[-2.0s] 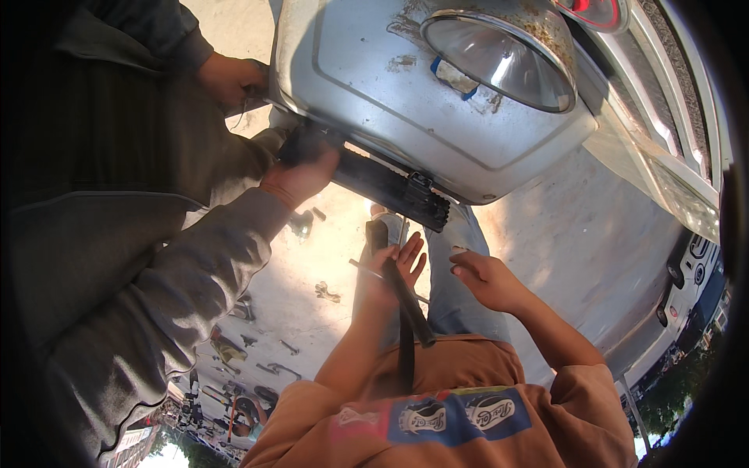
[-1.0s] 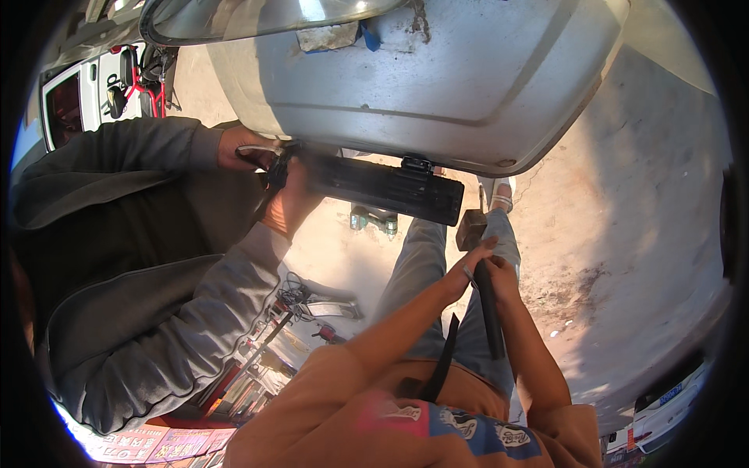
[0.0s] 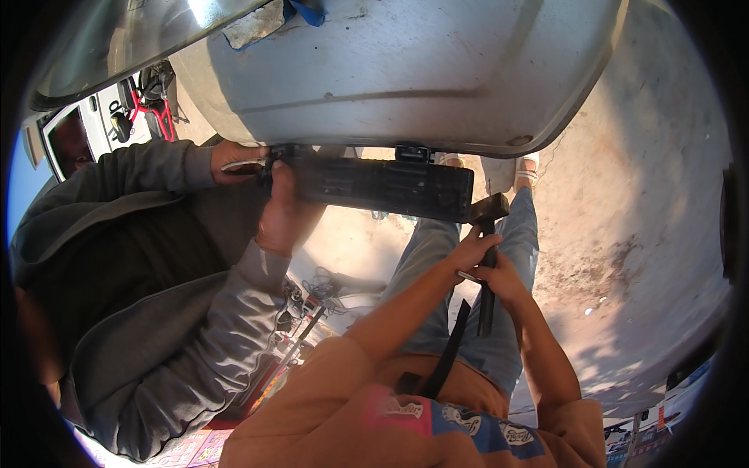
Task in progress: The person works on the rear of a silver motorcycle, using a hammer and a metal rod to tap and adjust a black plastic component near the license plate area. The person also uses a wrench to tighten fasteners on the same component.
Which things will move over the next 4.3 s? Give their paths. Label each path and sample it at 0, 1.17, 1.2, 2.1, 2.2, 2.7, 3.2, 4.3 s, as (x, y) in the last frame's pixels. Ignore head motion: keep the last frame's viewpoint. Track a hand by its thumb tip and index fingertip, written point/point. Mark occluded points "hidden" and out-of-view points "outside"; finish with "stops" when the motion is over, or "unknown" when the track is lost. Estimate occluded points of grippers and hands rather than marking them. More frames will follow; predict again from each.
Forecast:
black-handled hammer: (488, 252) (471, 245) stops
metal T-handle socket wrench: (470, 274) (452, 271) (452, 271) (446, 269) (447, 269) (445, 269) (445, 268) (451, 266)
left hand: (498, 238)/(496, 233) (474, 235)/(474, 234) (473, 235)/(473, 234) (466, 237)/(469, 237) (467, 237)/(469, 237) (464, 237)/(466, 235) (464, 236)/(467, 235) (469, 233)/(470, 232)
right hand: (472, 268)/(471, 257) (456, 263)/(457, 251) stops

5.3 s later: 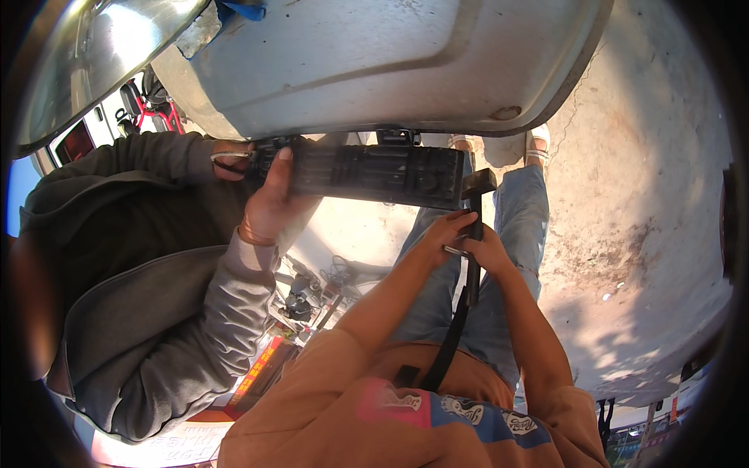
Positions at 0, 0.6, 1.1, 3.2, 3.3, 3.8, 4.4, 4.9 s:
black-handled hammer: (474, 226) (471, 226) (473, 227) (449, 266) (445, 264) (410, 262) (405, 250) (404, 249)
metal T-handle socket wrench: (455, 249) (450, 249) (457, 249) (463, 268) (471, 264) (451, 266) (431, 248) (431, 248)
left hand: (472, 215)/(474, 213) (469, 215)/(471, 213) (470, 216)/(472, 216) (449, 235)/(478, 242) (443, 232)/(477, 237) (409, 230)/(443, 233) (413, 221)/(421, 239) (415, 224)/(421, 242)
right hand: (461, 241)/(459, 230) (458, 241)/(454, 230) (460, 244)/(457, 232) (438, 292)/(460, 262) (431, 287)/(458, 262) (406, 293)/(433, 272) (396, 281)/(414, 262) (398, 282)/(412, 269)

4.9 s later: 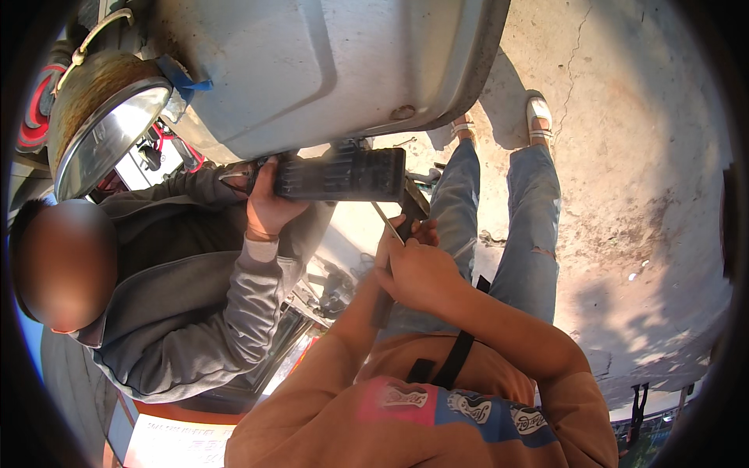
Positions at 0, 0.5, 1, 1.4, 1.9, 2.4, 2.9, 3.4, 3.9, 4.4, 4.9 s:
black-handled hammer: (396, 240) (395, 239) (396, 239) (355, 239) (409, 258) (442, 252) (445, 260) (445, 262) (451, 262) (454, 265) (458, 266)
metal T-handle socket wrench: (397, 236) (395, 236) (392, 236) (307, 269) (186, 215) stops
left hand: (403, 216)/(411, 233) (402, 214)/(409, 230) (401, 213)/(412, 227) (344, 245)/(363, 243) (412, 231)/(431, 237) (441, 242)/(447, 248) (446, 247)/(455, 253) (445, 248)/(454, 256) (452, 248)/(461, 255) (454, 253)/(464, 257) (460, 253)/(469, 257)
right hand: (384, 270)/(399, 258) (381, 269)/(397, 246) (379, 267)/(393, 251) (319, 293)/(317, 259) (401, 288)/(415, 257) (434, 273)/(446, 247) (437, 281)/(448, 255) (439, 278)/(452, 259) (441, 278)/(456, 259) (446, 280)/(460, 263) (448, 279)/(465, 263)

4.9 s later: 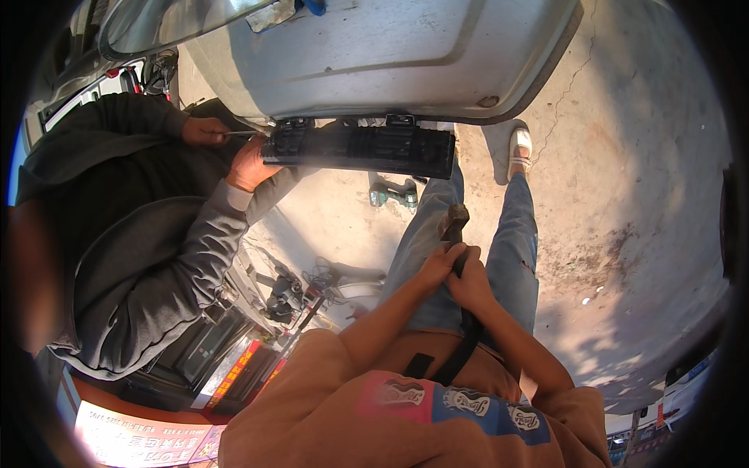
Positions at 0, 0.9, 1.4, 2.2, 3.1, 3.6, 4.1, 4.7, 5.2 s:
black-handled hammer: (458, 256) (456, 251) (455, 246) (451, 242) (460, 226) (460, 218) (463, 220) (469, 216) (483, 215)
left hand: (462, 244)/(465, 251) (459, 238)/(463, 245) (459, 233)/(463, 241) (454, 229)/(457, 237) (296, 124)/(308, 112) (303, 120)/(309, 115) (300, 129)/(317, 117) (339, 117)/(349, 118) (336, 116)/(347, 114)
right hand: (449, 267)/(465, 254) (451, 262)/(462, 247) (450, 257)/(462, 242) (447, 253)/(457, 239) (456, 240)/(466, 221) (456, 231)/(467, 212) (459, 235)/(469, 214) (464, 231)/(474, 213) (478, 227)/(491, 211)

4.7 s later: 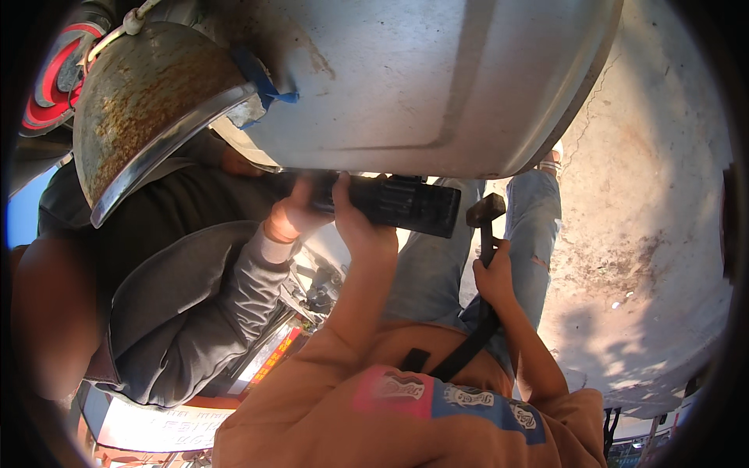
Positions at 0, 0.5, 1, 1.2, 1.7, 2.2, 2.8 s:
black rectangular light bar: (372, 199) (369, 197) (360, 197) (358, 197) (355, 190) (355, 185) (364, 192)
left hand: (341, 175)/(353, 169) (338, 173)/(350, 167) (334, 170)/(345, 164) (333, 170)/(345, 164) (330, 161)/(339, 158) (328, 156)/(339, 152) (333, 168)/(346, 161)
right hand: (481, 261)/(493, 242) (495, 258)/(509, 240) (488, 253)/(503, 236) stops

